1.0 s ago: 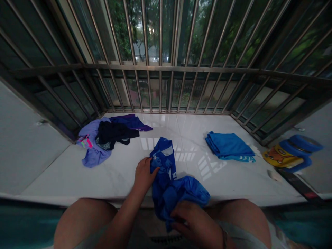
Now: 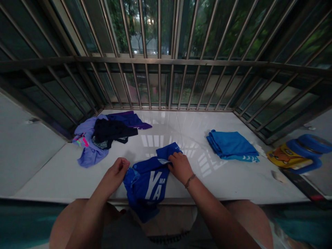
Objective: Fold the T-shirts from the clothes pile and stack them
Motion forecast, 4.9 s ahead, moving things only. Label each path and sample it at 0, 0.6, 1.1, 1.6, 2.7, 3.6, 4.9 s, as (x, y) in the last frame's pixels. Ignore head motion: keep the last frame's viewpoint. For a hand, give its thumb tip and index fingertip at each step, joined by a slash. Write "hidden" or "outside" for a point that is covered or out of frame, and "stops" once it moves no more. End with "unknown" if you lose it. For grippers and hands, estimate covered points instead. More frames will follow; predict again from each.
blue Yantai marathon T-shirt: (149, 181) (161, 193) (169, 191) (173, 188) (166, 167) (164, 168) (166, 169)
left hand: (131, 162)/(128, 164) (148, 179)/(149, 181) (134, 185)/(133, 188) unknown
right hand: (169, 164)/(169, 161) (181, 194)/(173, 185) (216, 185)/(206, 178) (246, 179)/(240, 173) (176, 158)/(178, 148) (172, 173)/(175, 160) (173, 173)/(175, 161)

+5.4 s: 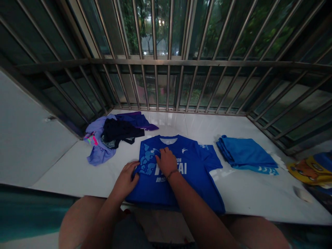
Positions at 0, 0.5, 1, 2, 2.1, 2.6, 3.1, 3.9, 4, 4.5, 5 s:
left hand: (137, 172)/(140, 163) (133, 171)/(138, 166) (136, 168)/(137, 168) (147, 149)/(146, 143) (150, 148)/(147, 141) (151, 148)/(146, 141) (154, 147)/(149, 139) (185, 146)/(190, 144) (187, 148)/(191, 145) (191, 152)/(192, 147) (192, 153)/(193, 145)
right hand: (157, 156)/(160, 153) (158, 156)/(159, 157) (157, 156)/(159, 152) (152, 162)/(153, 161) (152, 162)/(153, 161) (200, 152)/(202, 151) (216, 154)/(216, 157) (201, 176)/(197, 168) (207, 175)/(204, 167) (217, 175)/(211, 170) (196, 152)/(198, 152)

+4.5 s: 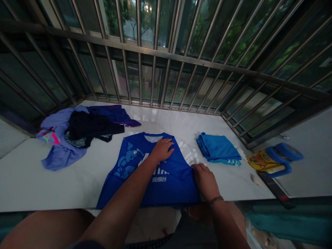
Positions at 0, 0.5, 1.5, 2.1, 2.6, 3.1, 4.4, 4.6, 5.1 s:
left hand: (173, 149)/(174, 144) (174, 149)/(175, 142) (173, 149)/(175, 145) (172, 149)/(174, 146) (160, 142)/(164, 139) (125, 141)/(130, 139) (137, 139)/(134, 136) (138, 137)/(133, 135) (140, 125)/(141, 123)
right hand: (196, 170)/(191, 166) (178, 149)/(179, 148) (180, 139)/(182, 140) (184, 171)/(185, 159) (194, 185)/(195, 173) (151, 162)/(151, 160) (173, 140)/(172, 138) (171, 139)/(174, 139) (175, 129)/(176, 127)

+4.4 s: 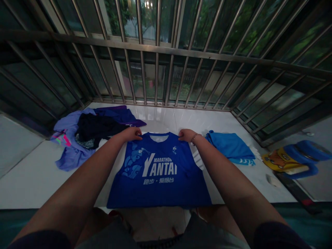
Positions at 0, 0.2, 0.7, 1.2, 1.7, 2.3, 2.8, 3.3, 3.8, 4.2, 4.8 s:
left hand: (143, 139)/(140, 136) (144, 137)/(139, 135) (146, 125)/(146, 123) (144, 128)/(146, 128) (135, 145)/(137, 145) (136, 139)/(134, 136) (138, 139)/(136, 135) (140, 134)/(138, 133) (132, 162)/(133, 161) (129, 168)/(133, 166) (126, 166)/(130, 160)
right hand: (179, 139)/(179, 137) (178, 138)/(180, 138) (181, 128)/(182, 125) (186, 131)/(184, 130) (199, 147)/(194, 145) (192, 139)/(191, 138) (190, 138)/(190, 137) (188, 136)/(188, 135) (199, 161)/(197, 162) (199, 171)/(194, 171) (200, 167)/(197, 165)

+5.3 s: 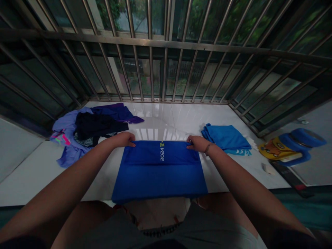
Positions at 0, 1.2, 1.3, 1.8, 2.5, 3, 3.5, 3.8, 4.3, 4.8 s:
left hand: (134, 146)/(132, 143) (124, 169)/(128, 167) (124, 169)/(128, 167) (129, 169)/(133, 163) (133, 173)/(135, 174) (129, 176)/(133, 174) (122, 169)/(126, 167) (119, 175)/(126, 172) (125, 180)/(127, 179) (133, 155)/(136, 145)
right hand: (188, 147)/(187, 143) (198, 168)/(193, 165) (199, 168)/(192, 165) (195, 174)/(191, 168) (198, 156)/(192, 153) (203, 167)/(195, 161) (200, 169)/(193, 164) (203, 172)/(195, 167) (204, 174)/(196, 171) (190, 151)/(186, 142)

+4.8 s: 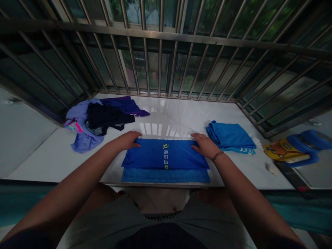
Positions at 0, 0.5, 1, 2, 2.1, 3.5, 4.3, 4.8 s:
blue Yantai marathon T-shirt: (165, 160) (167, 145) (166, 151) (173, 152) (180, 150) hidden (236, 130) (232, 132)
left hand: (139, 145)/(141, 137) (143, 129)/(140, 128) (133, 160)/(137, 160) (137, 148)/(140, 145) (140, 150)/(142, 149) (145, 155)/(146, 146) (145, 155)/(146, 149) (143, 151)/(144, 148)
right hand: (193, 145)/(190, 137) (195, 132)/(193, 131) (202, 162)/(196, 160) (203, 145)/(204, 146) (207, 139)/(208, 137) unknown

